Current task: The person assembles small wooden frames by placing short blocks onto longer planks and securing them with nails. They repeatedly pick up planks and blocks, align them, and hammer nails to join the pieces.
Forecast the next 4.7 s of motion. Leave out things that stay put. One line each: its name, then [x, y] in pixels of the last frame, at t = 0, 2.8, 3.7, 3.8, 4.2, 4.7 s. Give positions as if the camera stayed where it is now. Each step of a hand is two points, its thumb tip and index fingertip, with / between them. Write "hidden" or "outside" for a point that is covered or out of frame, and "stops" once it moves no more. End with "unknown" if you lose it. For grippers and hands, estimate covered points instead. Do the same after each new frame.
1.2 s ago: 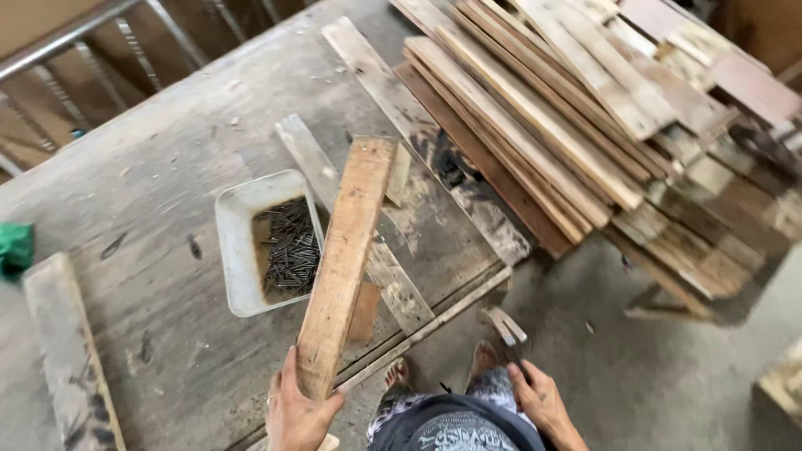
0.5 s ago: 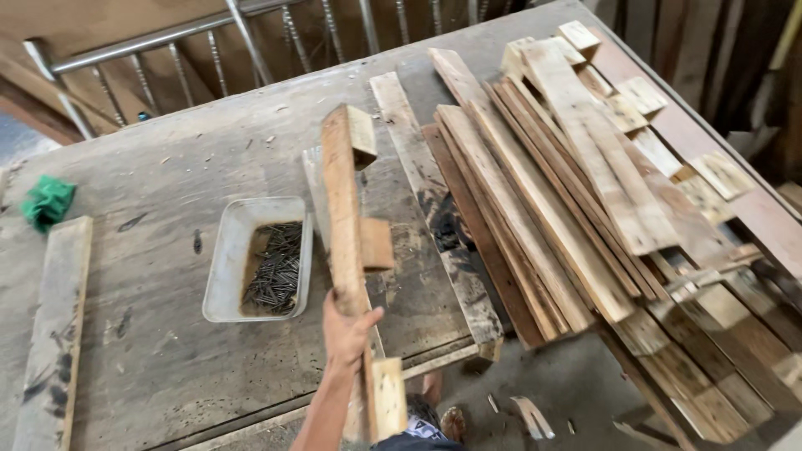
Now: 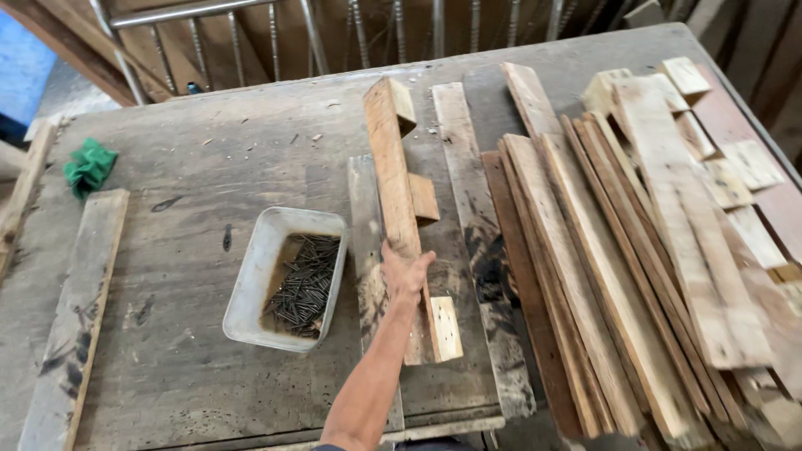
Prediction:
plank with three attached blocks: [403, 213] [267, 160] [329, 159] stops
claw hammer: hidden hidden [601, 342] [597, 323] stops
left hand: [432, 255]/[384, 239] [229, 240]/[175, 218] [512, 388]/[512, 374] [521, 415]/[524, 406] outside outside

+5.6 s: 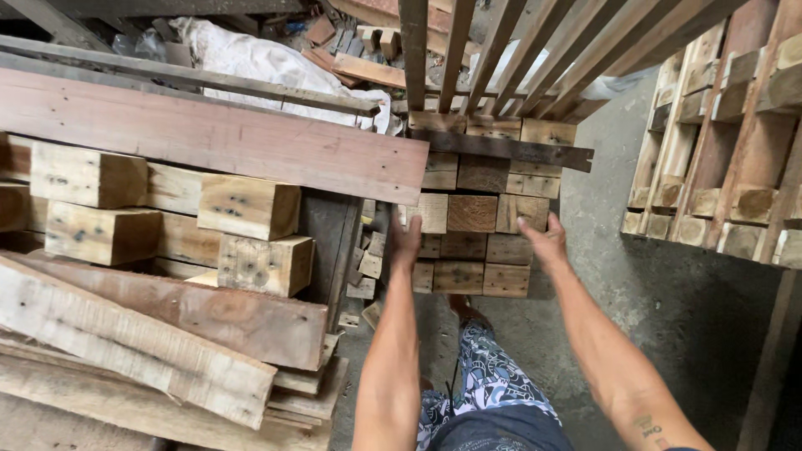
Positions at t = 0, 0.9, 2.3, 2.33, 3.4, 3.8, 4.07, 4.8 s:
pale wooden block: [429, 213] [403, 417] outside outside outside outside stops
reddish-brown wooden block: [471, 213] [453, 378] outside outside outside outside outside outside
olive-brown wooden block: [521, 214] [508, 340] outside outside outside outside outside outside
left hand: [422, 201]/[390, 192] [429, 448]/[378, 419] outside outside outside outside outside outside
right hand: [512, 199]/[534, 181] [526, 325]/[544, 295] outside outside outside outside outside outside

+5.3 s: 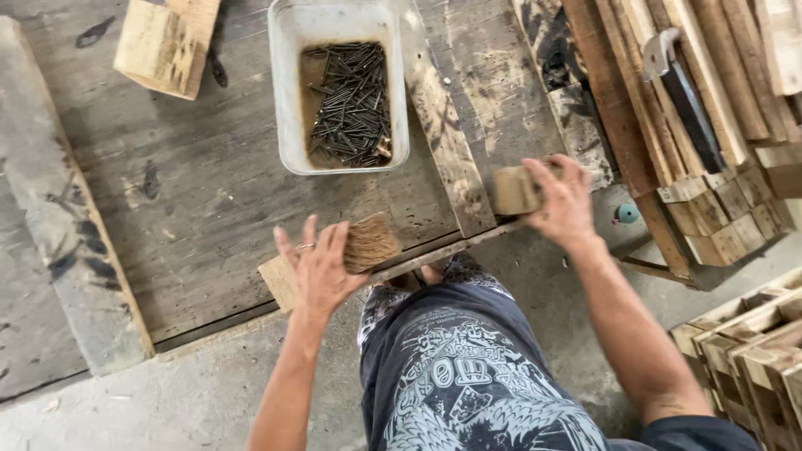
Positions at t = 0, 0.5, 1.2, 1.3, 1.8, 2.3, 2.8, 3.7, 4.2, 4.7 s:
pale wooden block: [278, 282] [278, 282] [310, 267] [309, 268] [261, 293] [264, 256] [318, 242] [371, 245] [299, 271] [279, 266]
reddish-brown wooden block: [368, 243] [442, 229] [435, 230] [435, 230] [435, 230] [435, 230] [435, 230] [439, 224] stops
olive-brown wooden block: [520, 189] [547, 178] [548, 186] [549, 186] [556, 183] stops
left hand: [371, 280]/[344, 219] [433, 262]/[422, 208] [310, 304]/[282, 238] [308, 305]/[287, 241] [247, 334]/[178, 260] [258, 286]/[249, 218] [307, 231]/[292, 207] [359, 277]/[349, 225] [313, 304]/[270, 247] [303, 300]/[253, 261]
right hand: [516, 222]/[523, 161] [561, 207]/[558, 150] [574, 207]/[564, 151] [564, 210]/[563, 148] [557, 256]/[579, 222] [523, 206]/[544, 174] [481, 239]/[488, 189] [457, 243]/[465, 202] [457, 240]/[469, 201] [460, 241]/[473, 201]

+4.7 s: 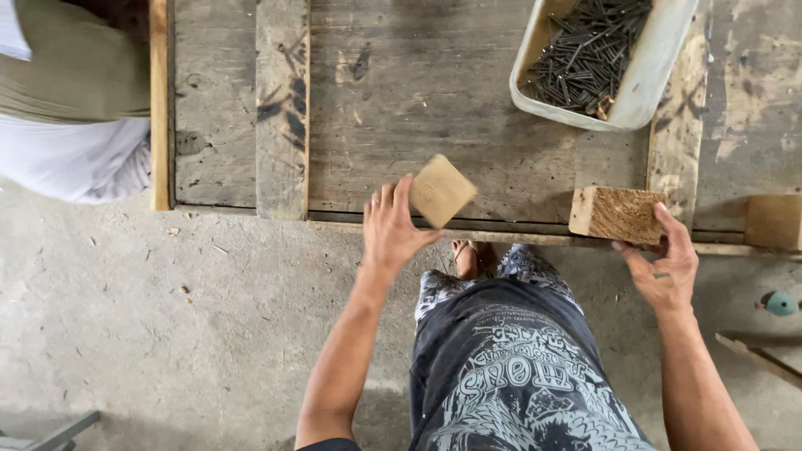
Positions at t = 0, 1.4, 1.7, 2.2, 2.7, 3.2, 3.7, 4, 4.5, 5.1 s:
pale wooden block: [441, 190] [454, 205] [434, 201] [434, 201] [434, 201] [434, 201] [434, 201] hidden hidden hidden
reddish-brown wooden block: [619, 214] [614, 218] [603, 221] [590, 225] [620, 217] [620, 217] [620, 217] hidden hidden hidden
pale cracked plank: hidden hidden hidden outside outside outside [619, 115] [587, 215] [626, 211] [699, 215]
left hand: [437, 233]/[412, 177] [474, 232]/[455, 167] [565, 254]/[585, 183] [548, 258]/[519, 184] [517, 222]/[472, 180] [496, 215]/[465, 189] [346, 219]/[345, 208] [347, 205]/[345, 193] [373, 212]/[360, 208] [703, 272]/[740, 186]
right hand: [618, 244]/[659, 208] [631, 263]/[706, 224] [628, 292]/[657, 271] outside outside outside [791, 269]/outside [758, 269]/[743, 216] [795, 261]/outside [768, 274]/outside

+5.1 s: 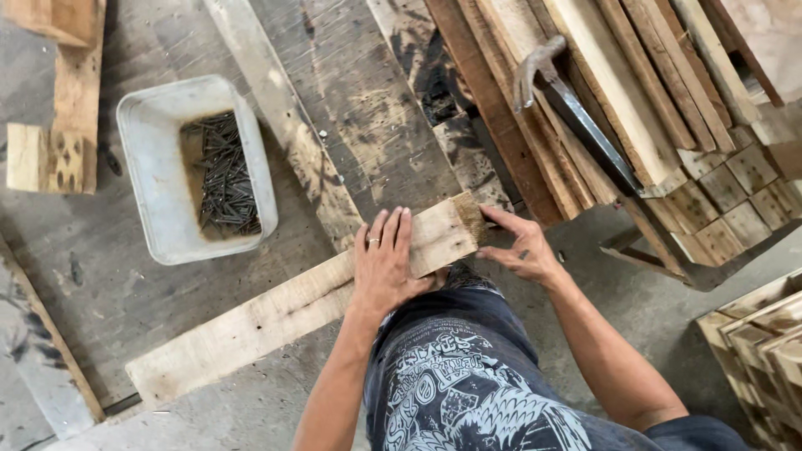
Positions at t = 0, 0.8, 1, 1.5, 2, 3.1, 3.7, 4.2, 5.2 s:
pale cracked plank: [307, 301] [332, 287] [334, 285] [330, 288] [326, 289] [327, 287] [322, 289] [316, 293] [326, 288]
right hand: [479, 254]/[482, 207] [470, 255]/[470, 226] [471, 254]/[468, 227] [475, 250]/[477, 226] [471, 250]/[473, 234] [492, 249]/[495, 231] [475, 252]/[479, 234] [460, 257]/[472, 246] [473, 256]/[480, 241]

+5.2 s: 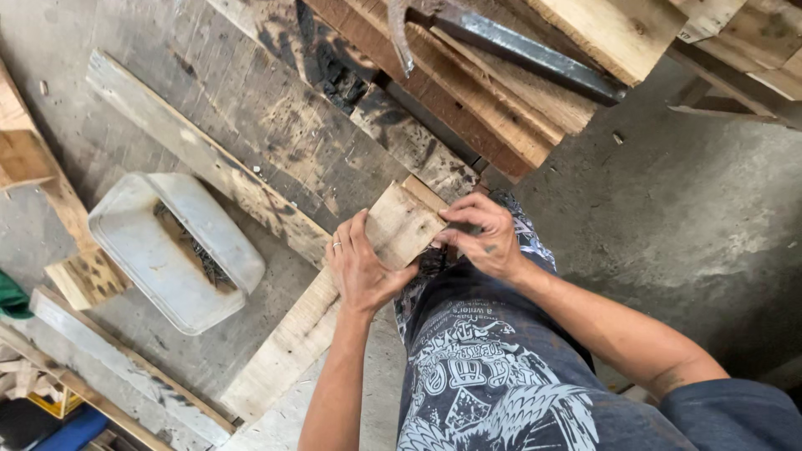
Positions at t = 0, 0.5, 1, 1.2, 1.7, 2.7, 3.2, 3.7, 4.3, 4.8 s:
claw hammer: [508, 40] [508, 40] [508, 40] [508, 40] [508, 40] [508, 40] [508, 40] outside [552, 275] [555, 284]
pale cracked plank: [326, 304] [325, 306] [325, 304] [325, 303] [320, 312] [322, 309] [312, 311] [286, 345] stops
small bunch of nails: hidden hidden hidden hidden hidden hidden hidden hidden [180, 268] [404, 195]
left hand: [413, 267]/[363, 211] [412, 261]/[364, 206] [413, 263]/[365, 205] [413, 262]/[365, 204] [413, 262]/[361, 205] [412, 267]/[361, 211] [425, 252]/[349, 197] [212, 226]/[203, 226] [192, 266]/[180, 251] [417, 193]/[411, 183]
right hand: [441, 236]/[444, 217] [445, 221]/[446, 210] [449, 215]/[446, 211] [449, 213]/[447, 209] [446, 241]/[448, 209] [432, 230]/[446, 220] [462, 142]/[478, 116] outside [546, 258]/[553, 248] [549, 271]/[551, 261]

